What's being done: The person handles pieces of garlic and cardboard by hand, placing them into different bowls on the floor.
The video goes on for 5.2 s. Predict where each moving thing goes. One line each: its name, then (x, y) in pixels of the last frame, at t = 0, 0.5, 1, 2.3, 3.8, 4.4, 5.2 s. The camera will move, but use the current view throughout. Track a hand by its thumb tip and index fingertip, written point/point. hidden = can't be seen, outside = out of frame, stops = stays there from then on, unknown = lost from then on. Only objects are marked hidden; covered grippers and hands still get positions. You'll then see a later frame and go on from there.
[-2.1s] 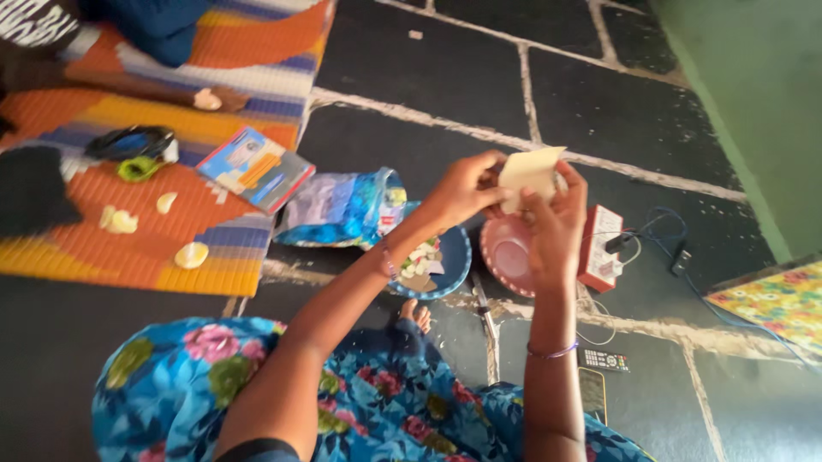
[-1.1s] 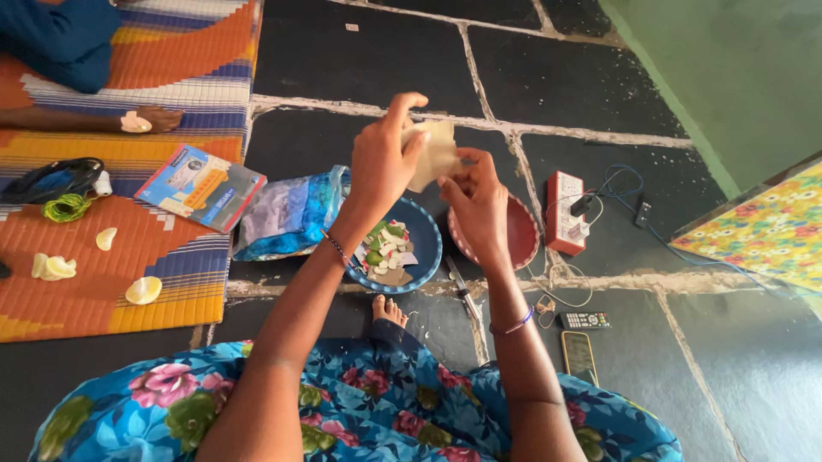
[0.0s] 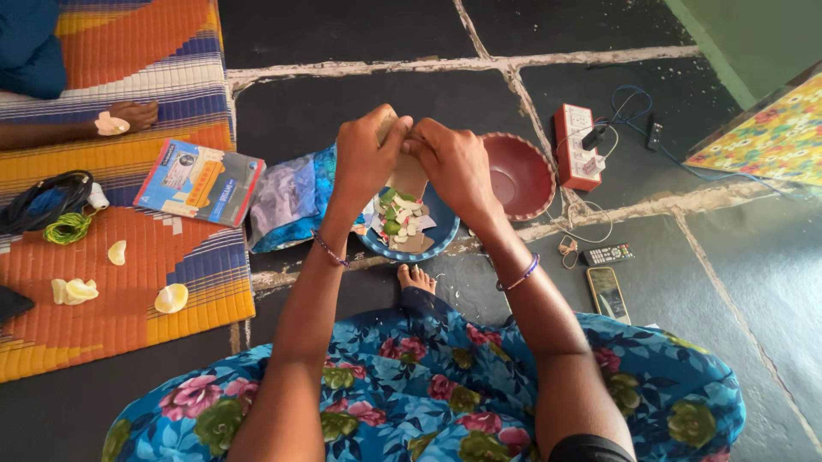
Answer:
brown cardboard piece: (407, 171) (407, 161) (416, 155) (443, 117) (449, 118) (449, 121) (413, 125)
left hand: (408, 117)/(393, 132) (405, 108)/(396, 124) (414, 105)/(411, 123) (432, 111)/(442, 117) (428, 122)/(432, 112) (432, 115)/(435, 120) (406, 126)/(388, 135)
right hand: (407, 140)/(419, 143) (402, 145)/(414, 137) (410, 141)/(420, 138) (444, 129)/(451, 124) (434, 131)/(456, 99) (434, 133)/(451, 101) (407, 138)/(403, 131)

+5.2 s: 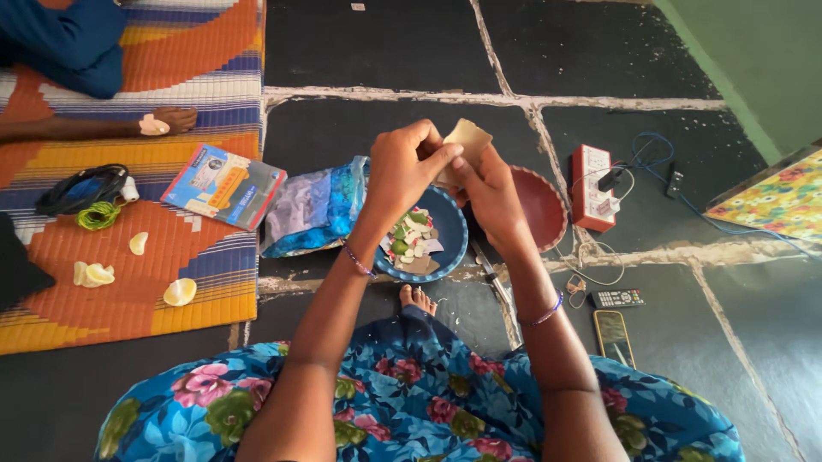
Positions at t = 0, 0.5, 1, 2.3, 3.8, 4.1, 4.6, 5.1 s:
brown cardboard piece: (464, 146) (453, 142) (474, 152) (413, 216) hidden hidden hidden hidden
pile of peel and paper scraps: (411, 240) (411, 240) (411, 240) (411, 240) (414, 229) (406, 233) (406, 237) (414, 218)
left hand: (458, 146)/(440, 153) (445, 136)/(431, 138) (470, 164)/(476, 112) (371, 97)/(362, 93) (398, 120)/(384, 95) (418, 129)/(407, 107) (396, 165)/(384, 155) (424, 217)/(421, 199)
right hand: (456, 158)/(451, 151) (451, 156)/(450, 143) (491, 155)/(479, 144) (429, 216)/(424, 207) (406, 247)/(401, 236) (406, 246)/(405, 243) (420, 203)/(421, 196) (447, 201)/(442, 194)

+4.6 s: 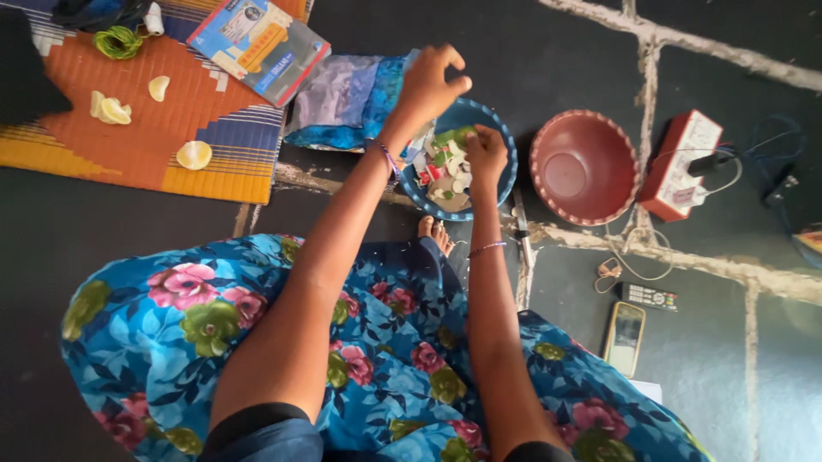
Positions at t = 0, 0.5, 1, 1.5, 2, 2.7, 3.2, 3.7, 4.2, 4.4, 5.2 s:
peeled citrus fruit half: (194, 155) (194, 155) (194, 155) (194, 155) (194, 155) (194, 155) (194, 155) (194, 155) (194, 155) (203, 149) (449, 29)
green citrus peel: hidden hidden hidden (493, 119) (495, 102) hidden hidden hidden hidden hidden hidden
pile of peel and paper scraps: (447, 168) (464, 151) (469, 141) (462, 168) (462, 168) (462, 168) (453, 142) (442, 165) (457, 169) stops
left hand: (466, 83)/(457, 67) (472, 152)/(476, 131) (459, 162)/(460, 147) (490, 130)/(494, 101) (489, 88)/(485, 61) (467, 51)/(457, 17) (482, 55)/(473, 18) (484, 101)/(476, 60) (272, 36)/(250, 28) (223, 103)/(201, 97) (418, 36)/outside
right hand: (473, 136)/(477, 128) (503, 143)/(500, 135) (469, 150)/(472, 141) (497, 125)/(500, 121) (499, 117)/(498, 118) (454, 125)/(458, 103) (462, 149)/(469, 140) (446, 120)/(459, 114) (455, 115)/(452, 107) (465, 114)/(462, 106) (506, 82)/(495, 85)

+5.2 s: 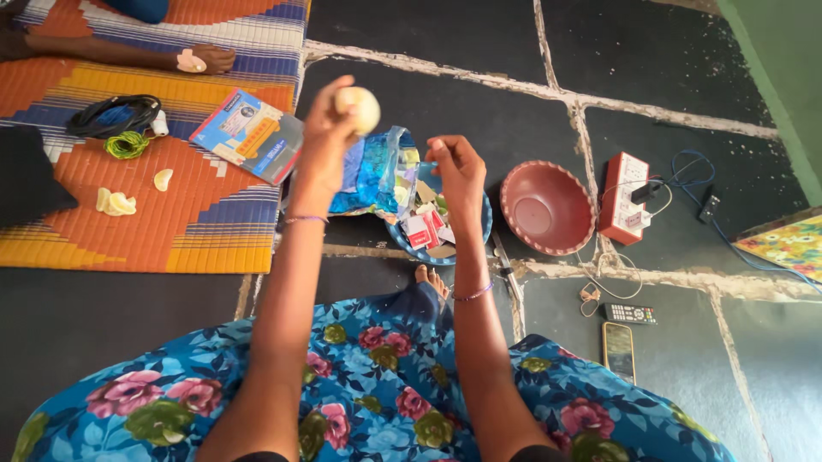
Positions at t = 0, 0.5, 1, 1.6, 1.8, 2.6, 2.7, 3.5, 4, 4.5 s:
peeled citrus fruit half: (358, 110) (417, 195) (368, 166) (434, 142) (429, 139) (447, 132) (444, 135) (453, 141) (443, 149) (445, 153)
left hand: (355, 116)/(346, 84) (406, 136)/(405, 132) (342, 113)/(335, 112) (441, 152)/(436, 118) (426, 140)/(430, 113) (455, 169)/(439, 101) (458, 169)/(434, 98) (459, 168)/(444, 112) (452, 170)/(447, 111) (454, 173)/(457, 118)
right hand: (438, 142)/(431, 145) (437, 139)/(424, 136) (376, 178)/(379, 154) (462, 155)/(453, 132) (484, 154)/(451, 132) (468, 158)/(465, 131) (471, 157)/(461, 129) (478, 156)/(490, 141) (451, 167)/(463, 139) (455, 171)/(467, 144)

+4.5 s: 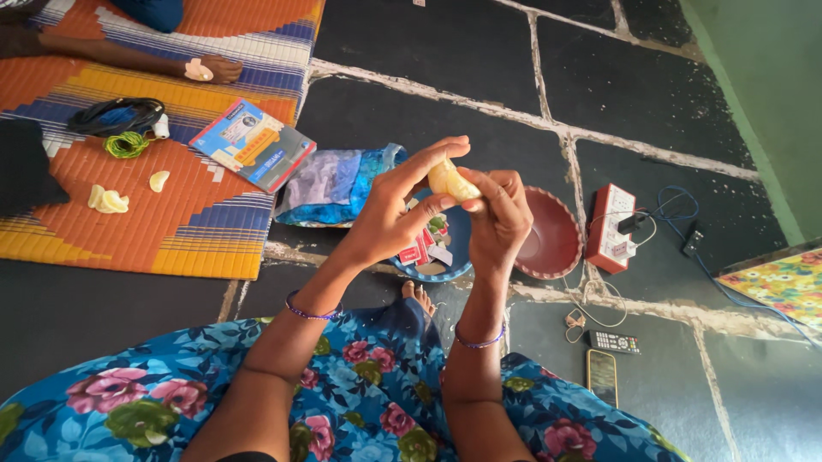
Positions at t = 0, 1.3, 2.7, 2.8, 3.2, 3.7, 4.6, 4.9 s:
peeled citrus fruit half: (451, 181) (357, 126) (209, 227) stops
yellow citrus segment: hidden (506, 178) (450, 187) (447, 186) (449, 185) (460, 181) (450, 191) (451, 183)
left hand: (457, 198)/(462, 146) (369, 143)/(355, 116) (445, 194)/(449, 174) (443, 194)/(446, 177) (443, 192)/(448, 180) (450, 201)/(455, 170) (427, 195)/(443, 172) (440, 207)/(447, 164)
right hand: (456, 196)/(469, 170) (534, 175)/(511, 161) (435, 199)/(458, 171) (434, 201)/(454, 171) (445, 200)/(460, 171) (460, 194)/(470, 173) (452, 200)/(457, 177) (454, 198)/(464, 175)

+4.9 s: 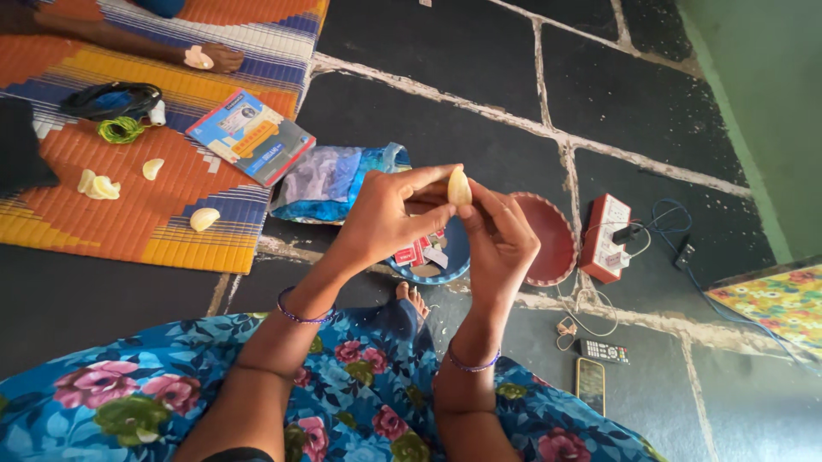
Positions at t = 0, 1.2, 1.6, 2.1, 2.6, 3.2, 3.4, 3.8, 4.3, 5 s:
yellow citrus segment: (459, 187) (441, 189) (445, 190) (444, 187) (439, 189) (452, 190) (449, 194) (466, 210) (539, 193) (500, 199)
yellow citrus segment: hidden hidden hidden hidden hidden hidden hidden (442, 211) (473, 259) hidden
left hand: (447, 211)/(456, 168) (436, 199)/(444, 170) (435, 195)/(445, 173) (438, 201)/(448, 172) (441, 199)/(444, 171) (445, 204)/(453, 183) (443, 203)/(449, 182) (432, 212)/(452, 193) (453, 259)/(452, 261) outside
right hand: (461, 202)/(473, 180) (448, 206)/(456, 178) (445, 202)/(454, 176) (444, 203)/(454, 175) (448, 205)/(450, 175) (455, 199)/(459, 177) (452, 199)/(457, 178) (478, 209)/(474, 185) (554, 207)/(553, 163) (521, 203)/(524, 165)

